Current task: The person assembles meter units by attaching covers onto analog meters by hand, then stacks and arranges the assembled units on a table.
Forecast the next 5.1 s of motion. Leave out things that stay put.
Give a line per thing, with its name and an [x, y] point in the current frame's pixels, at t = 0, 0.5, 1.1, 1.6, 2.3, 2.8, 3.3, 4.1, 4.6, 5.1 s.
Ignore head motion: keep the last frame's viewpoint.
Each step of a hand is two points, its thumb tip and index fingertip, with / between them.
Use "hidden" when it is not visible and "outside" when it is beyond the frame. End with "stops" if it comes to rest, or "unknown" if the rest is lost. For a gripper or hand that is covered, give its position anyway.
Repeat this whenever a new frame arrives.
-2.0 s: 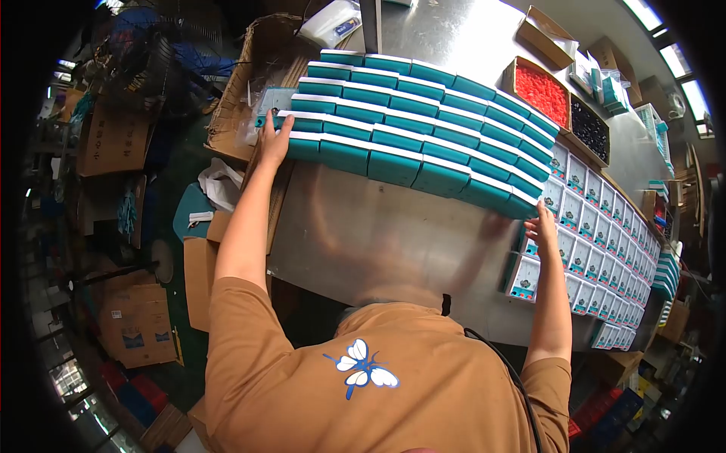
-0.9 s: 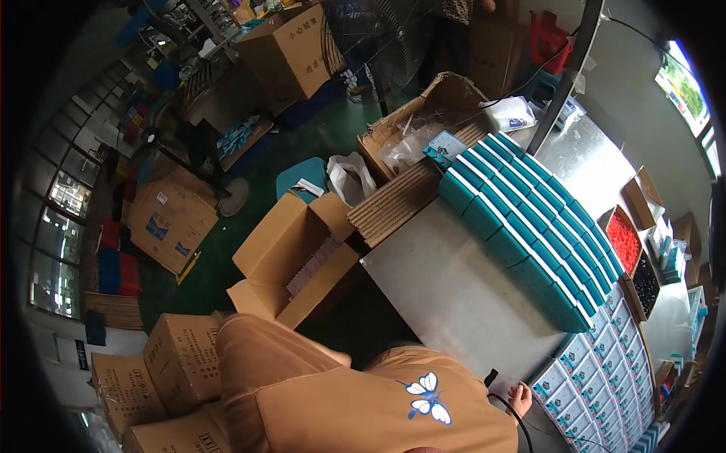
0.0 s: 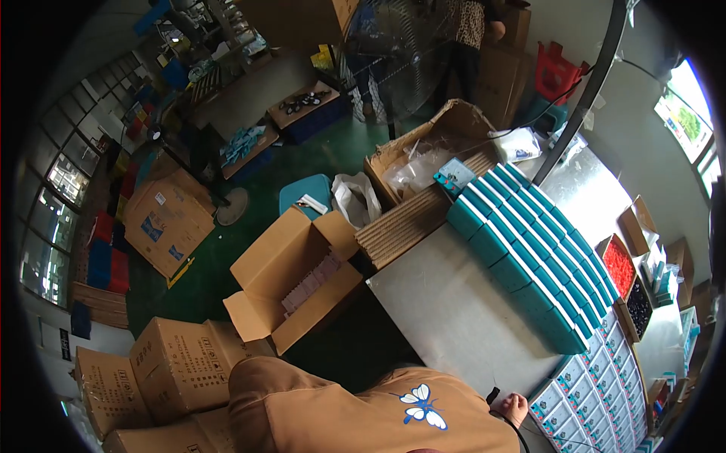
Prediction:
row of teal and white meters: [559, 433] [559, 433] [559, 433] [566, 438] [520, 413] [519, 414] [517, 412] [470, 348] [485, 323] [511, 295]
left hand: [333, 388]/[328, 394] [336, 359]/[330, 365] [363, 381]/[356, 384] [542, 407]/[541, 382] [491, 371]/[476, 337] [488, 370]/[473, 336] [492, 373]/[478, 336] [437, 288]/[424, 248] [448, 266]/[424, 237] [462, 223]/[439, 206]
right hand: [516, 394]/[514, 394] [514, 393]/[512, 396] [530, 433]/[529, 429] [580, 449]/[591, 452] [536, 441]/[560, 441] outside/[568, 442] [543, 444]/[564, 452] [506, 408]/[532, 414] [537, 375]/[555, 379] [572, 368]/[581, 366]

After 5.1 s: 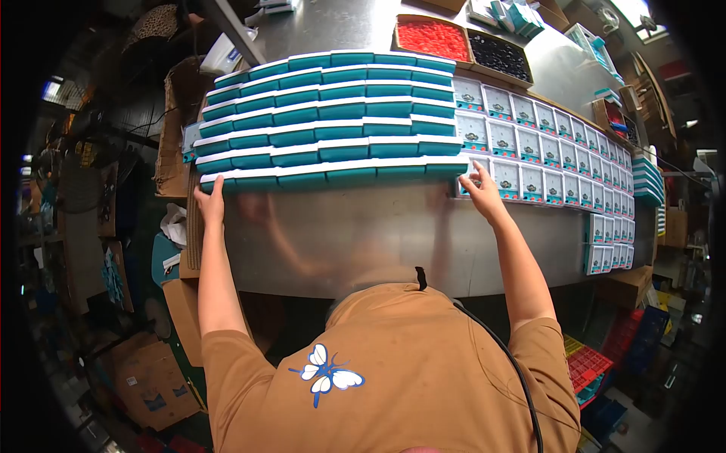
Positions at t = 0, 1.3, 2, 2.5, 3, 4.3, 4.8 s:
row of teal and white meters: [542, 185] [542, 203] [462, 238] [451, 240] [343, 237] [324, 193] [324, 193]
row of teal and white meters: [539, 147] [539, 147] [539, 147] [539, 147] [539, 147] [539, 148] [545, 172]
left hand: [219, 176]/[198, 183] [514, 254]/[510, 213] [382, 235]/[337, 218] [379, 241]/[327, 228] [261, 243]/[225, 235] [507, 167]/[504, 130] [528, 218]/[517, 175]
right hand: [460, 177]/[474, 162] [564, 195]/[583, 186] [536, 241]/[560, 235] [517, 249]/[547, 237] [443, 237]/[471, 219] [574, 148]/[588, 150] [561, 164]/[581, 151]

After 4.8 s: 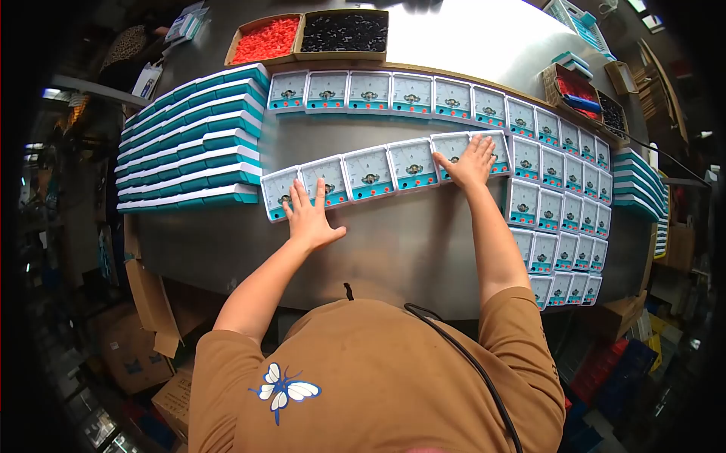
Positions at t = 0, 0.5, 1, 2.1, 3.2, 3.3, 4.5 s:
row of teal and white meters: [390, 169] [332, 241] [337, 238] [272, 247] [191, 218] [189, 216] [183, 223]
left hand: [340, 231]/[318, 179] [274, 277]/[248, 249] [292, 272]/[273, 237] [199, 262]/[175, 253] [129, 211]/[119, 213] [125, 205]/[109, 211] [343, 111]/[317, 79]
right hand: [435, 155]/[482, 134] [382, 245]/[424, 215] [412, 232]/[462, 209] [332, 249]/[376, 236] [236, 202]/[256, 203] [263, 214]/[284, 210] [446, 97]/[481, 88]

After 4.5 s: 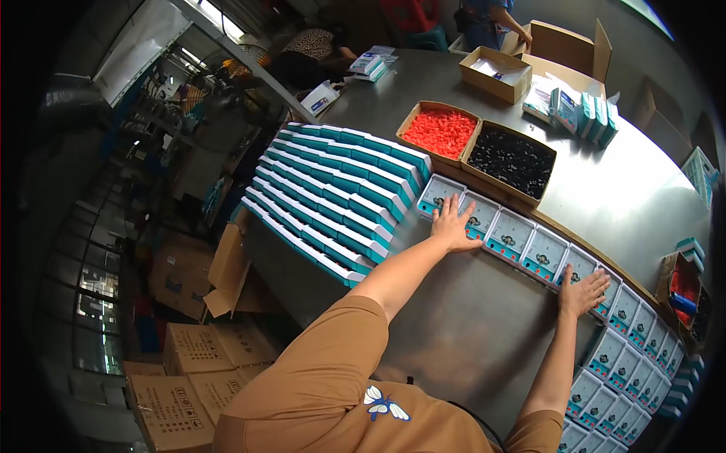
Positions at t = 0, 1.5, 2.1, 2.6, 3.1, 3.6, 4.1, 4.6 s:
row of teal and white meters: [526, 245] [347, 337] [372, 334] [372, 346] [344, 329] [293, 287] [285, 249] [268, 245]
left hand: [480, 245]/[472, 201] [291, 306]/[279, 281] [224, 272]/[226, 273] [320, 310]/[299, 281] [298, 298]/[281, 271] [258, 261]/[247, 242] [243, 199]/[246, 196] [239, 198]/[234, 182]
right hand: [571, 269]/[604, 271] [432, 361]/[471, 368] [427, 361]/[471, 367] [443, 382]/[498, 391] [407, 374]/[454, 382] [328, 332]/[358, 335] [340, 270]/[373, 281] [347, 267]/[353, 269]

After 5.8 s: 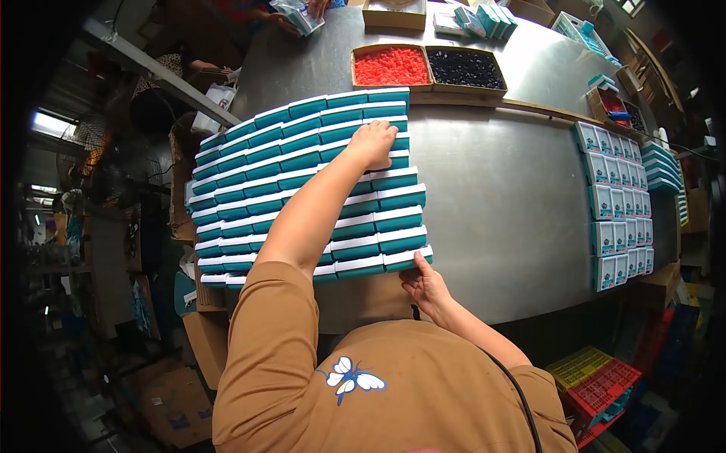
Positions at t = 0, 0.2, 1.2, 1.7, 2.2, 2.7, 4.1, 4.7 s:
bunch of teal and white meters: [397, 195] [398, 195] [445, 142] [303, 40] [295, 74] [284, 70] [278, 64] [278, 64]
small bunch of teal and white meters: [387, 109] [387, 109] [387, 109] [387, 109] [387, 109] [387, 109] [398, 121] [322, 44]
left hand: [387, 159]/[393, 133] [383, 166]/[393, 137] [408, 106]/[399, 69] [271, 34]/[258, 24] [269, 70]/[257, 64] [277, 44]/[270, 40] [386, 126]/[391, 99] [313, 49]/[307, 28]
right hand: [417, 254]/[406, 261] [414, 250]/[405, 258] [461, 213]/[470, 216] [330, 49]/[340, 59] [312, 69]/[327, 81] [284, 77]/[293, 87] [400, 124]/[400, 132] [318, 45]/[325, 52]

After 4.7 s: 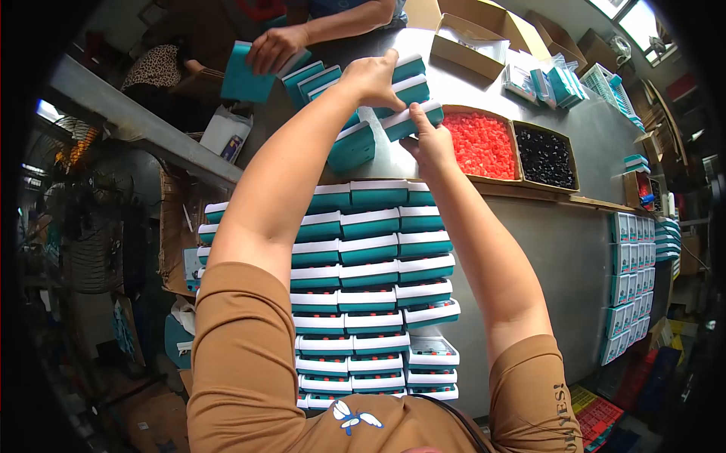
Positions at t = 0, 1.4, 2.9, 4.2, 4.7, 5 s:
small bunch of teal and white meters: [408, 97] [385, 130] [385, 130] hidden hidden hidden
bunch of teal and white meters: [429, 297] [428, 305] [481, 68] [419, 127] stops
bunch of teal and white meters: [371, 320] [371, 320] [371, 320] [375, 322] [421, 326] [422, 326]
left hand: [399, 105]/[391, 65] [430, 293]/[434, 257] [448, 56]/[408, 29] [368, 289]/[372, 252] [411, 309]/[399, 270] [412, 308]/[404, 266]
right hand: [412, 105]/[412, 111] [441, 368]/[433, 365] [529, 94]/[529, 94] [393, 401]/[380, 396] [457, 390]/[444, 393] [451, 386]/[445, 390]

